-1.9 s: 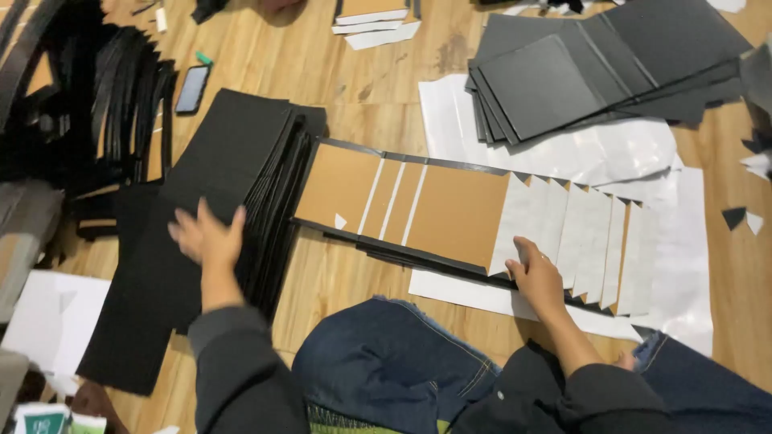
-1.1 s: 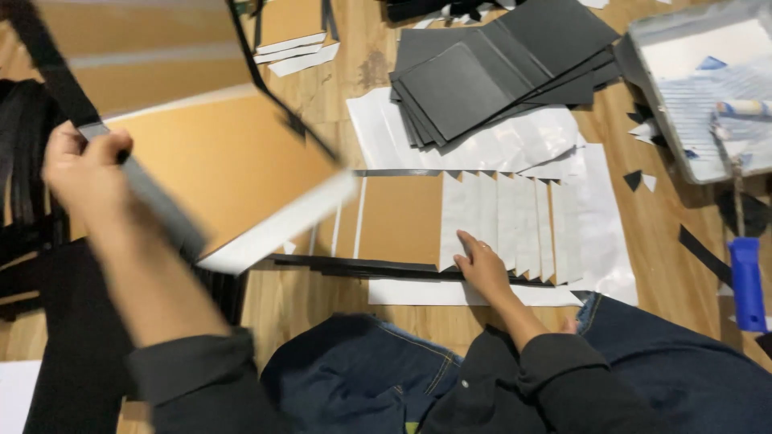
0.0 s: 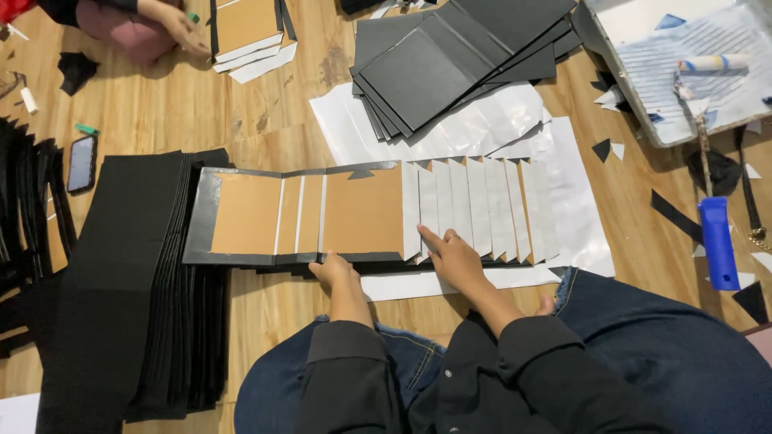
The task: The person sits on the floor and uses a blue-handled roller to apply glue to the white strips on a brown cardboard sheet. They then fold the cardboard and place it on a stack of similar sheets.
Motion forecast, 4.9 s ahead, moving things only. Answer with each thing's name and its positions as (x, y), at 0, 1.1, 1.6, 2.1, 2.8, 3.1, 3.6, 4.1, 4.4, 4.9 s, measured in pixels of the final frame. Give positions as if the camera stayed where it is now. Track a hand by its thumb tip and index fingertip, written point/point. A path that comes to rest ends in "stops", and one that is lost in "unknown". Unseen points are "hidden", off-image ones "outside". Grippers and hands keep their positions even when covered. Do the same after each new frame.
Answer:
brown cardboard cover with black edges: (304, 216) (299, 220) (268, 227) stops
brown cardboard cover with black edges: hidden hidden hidden hidden hidden (233, 155) (354, 186) (301, 153) (305, 192) (266, 211)
left hand: (329, 255)/(309, 268) (395, 231)/(391, 209) (271, 181)/(253, 162) (160, 327)/(128, 328) unknown
right hand: (433, 253)/(422, 231) (432, 256)/(418, 233) (428, 258)/(415, 235) (431, 256)/(418, 232) (427, 263)/(415, 240) (427, 261)/(415, 239) (425, 259)/(416, 230) (425, 260)/(417, 232) stops

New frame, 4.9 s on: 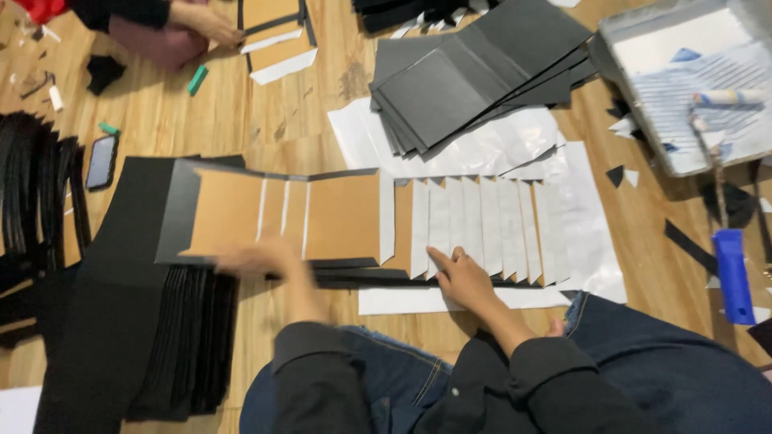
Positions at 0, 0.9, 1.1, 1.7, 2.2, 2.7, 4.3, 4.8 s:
blue-handled glue roller: (723, 215) (723, 215) (723, 215) (738, 212) outside (653, 119) outside (464, 276)
brown cardboard cover with black edges: (285, 217) (303, 225) stops
left hand: (251, 243)/(214, 252) (411, 248)/(404, 241) (410, 257)/(397, 227) (407, 272)/(396, 223) (402, 269)/(393, 221) (407, 272)/(392, 222) (401, 272)/(395, 219) (377, 251)/(397, 228)
right hand: (438, 275)/(430, 252) (443, 275)/(437, 252) (446, 270)/(440, 252) (758, 247)/(729, 258) outside (633, 173)/(641, 159) outside (560, 245)/(558, 244)

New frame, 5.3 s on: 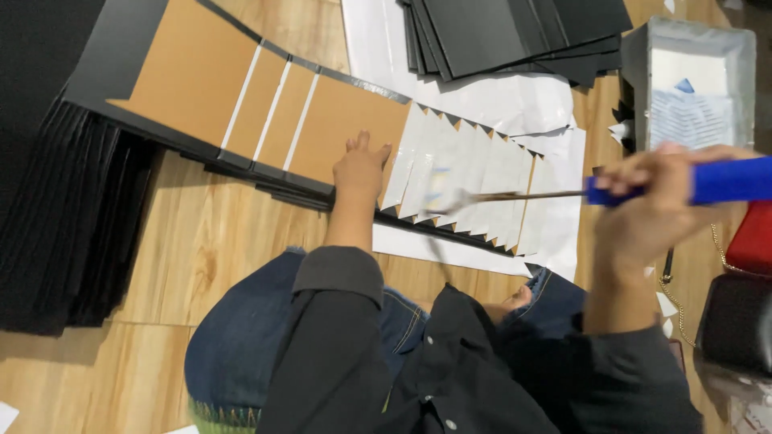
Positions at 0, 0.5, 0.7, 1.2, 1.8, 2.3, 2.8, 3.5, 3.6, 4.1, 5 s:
blue-handled glue roller: (597, 190) (583, 119) (608, 90) (660, 195) (543, 291) (563, 350) (540, 343) (568, 248) (569, 288) (570, 247) (609, 231)
left hand: (364, 169)/(388, 148) (364, 170)/(377, 136) (366, 169)/(376, 138) (367, 165)/(376, 145) (361, 179)/(377, 142) (359, 178)/(376, 141) (360, 177)/(378, 141) (362, 187)/(378, 145) (363, 182)/(379, 141) (360, 179)/(378, 137) (359, 187)/(376, 142)
right hand: (662, 143)/(690, 155) (638, 65)/(665, 75) (669, 21)/(695, 38) (724, 167)/(733, 184) (544, 356)/(549, 355) outside/(596, 419) (551, 424)/(555, 423) (571, 296)/(580, 305) (572, 330)/(578, 337) (570, 283)/(575, 287) (628, 261)/(628, 269)

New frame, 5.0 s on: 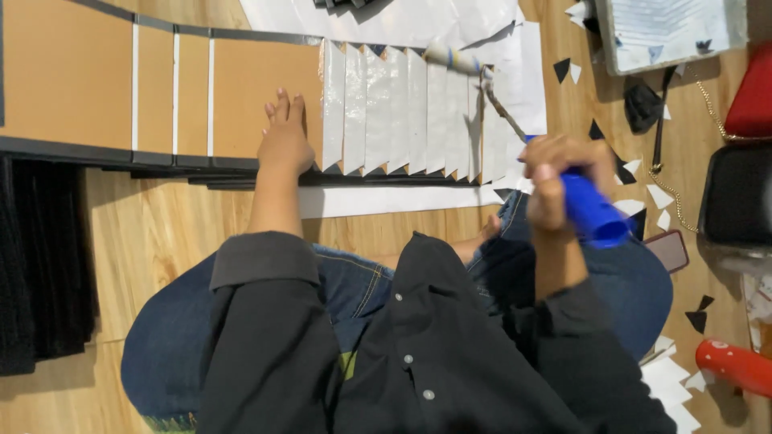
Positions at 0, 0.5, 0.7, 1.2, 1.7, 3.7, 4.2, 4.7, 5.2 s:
blue-handled glue roller: (528, 140) (554, 166) (557, 239) (540, 271) (519, 256) (581, 146) (591, 154) (624, 276) (612, 257)
left hand: (290, 157)/(296, 102) (282, 152)/(296, 98) (281, 152)/(296, 100) (284, 150)/(296, 99) (286, 149)/(298, 99) (443, 210)/(447, 206) (438, 214)/(451, 204) (434, 216)/(446, 195) (426, 220)/(444, 198)
right hand: (552, 168)/(558, 177) (578, 195)/(587, 201) (588, 292)/(599, 291) (561, 325)/(569, 325) (542, 306)/(542, 303) (596, 169)/(602, 177) (600, 178)/(600, 185) (655, 313)/(669, 315) (636, 300)/(650, 302)

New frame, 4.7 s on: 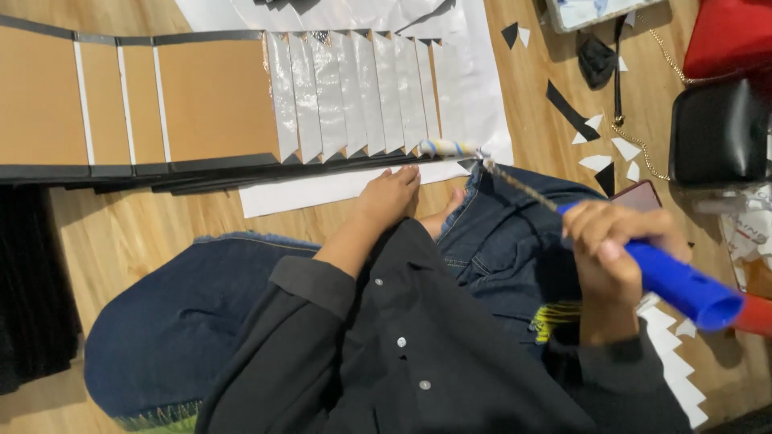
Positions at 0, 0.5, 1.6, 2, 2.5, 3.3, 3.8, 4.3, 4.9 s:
blue-handled glue roller: (564, 212) (557, 197) (518, 96) (318, 133) (230, 108) (323, 167) (365, 165) (396, 182) (682, 81)
left hand: (407, 194)/(417, 172) (399, 199)/(414, 174) (223, 139)/(239, 126) (242, 137)/(257, 121) (242, 143)/(252, 109) (253, 157)/(254, 111) (260, 160)/(252, 114) (263, 163)/(252, 124) (267, 148)/(262, 144)
right hand: (595, 242)/(610, 243) (580, 234)/(593, 234) (551, 95)/(560, 111) (376, 235)/(401, 236) (285, 195)/(304, 207) (345, 214)/(356, 216) (393, 203)/(398, 204) (401, 208)/(412, 217) (763, 100)/(748, 96)

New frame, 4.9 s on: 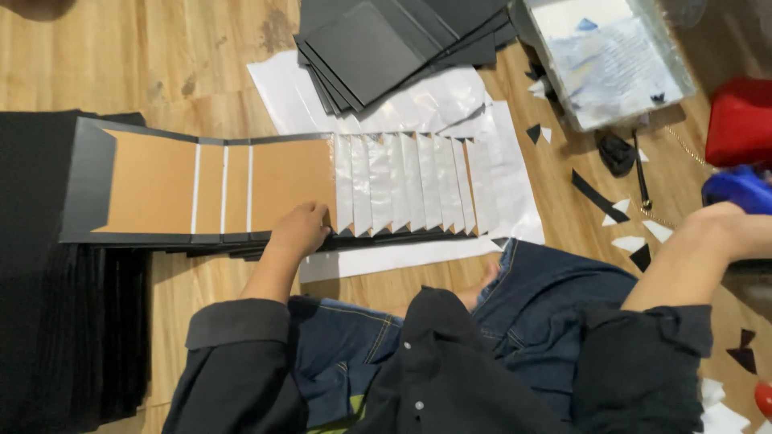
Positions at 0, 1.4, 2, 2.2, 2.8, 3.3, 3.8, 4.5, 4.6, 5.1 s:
blue-handled glue roller: (700, 181) (619, 186) (619, 186) (619, 186) (619, 186) (619, 186) (619, 186) (619, 186) hidden hidden
brown cardboard cover with black edges: (222, 189) (222, 189) (223, 191) (222, 191) (223, 190) (228, 191) (218, 157) (25, 9) outside (86, 22)
fanned stack of cardboard covers with white flaps: (355, 187) (348, 187) (341, 180) (343, 182) (344, 184) (351, 187) (354, 169) (277, 57) outside (191, 18)
left hand: (326, 226)/(322, 223) (335, 228)/(331, 194) (296, 224)/(321, 240) (289, 231)/(306, 251) (252, 226)/(260, 248) (261, 224)/(265, 249) (258, 200)/(257, 235) (93, 68)/(78, 78) (30, 6)/(23, 23) (68, 223)/outside
right hand: outside/(771, 194) (456, 220)/(451, 231) (448, 215)/(441, 220) (449, 217)/(442, 222) (454, 219)/(451, 223) (447, 224)/(448, 226) (451, 226)/(458, 222) (410, 136)/(414, 128) (373, 81)/(379, 78) (336, 227)/(337, 209)

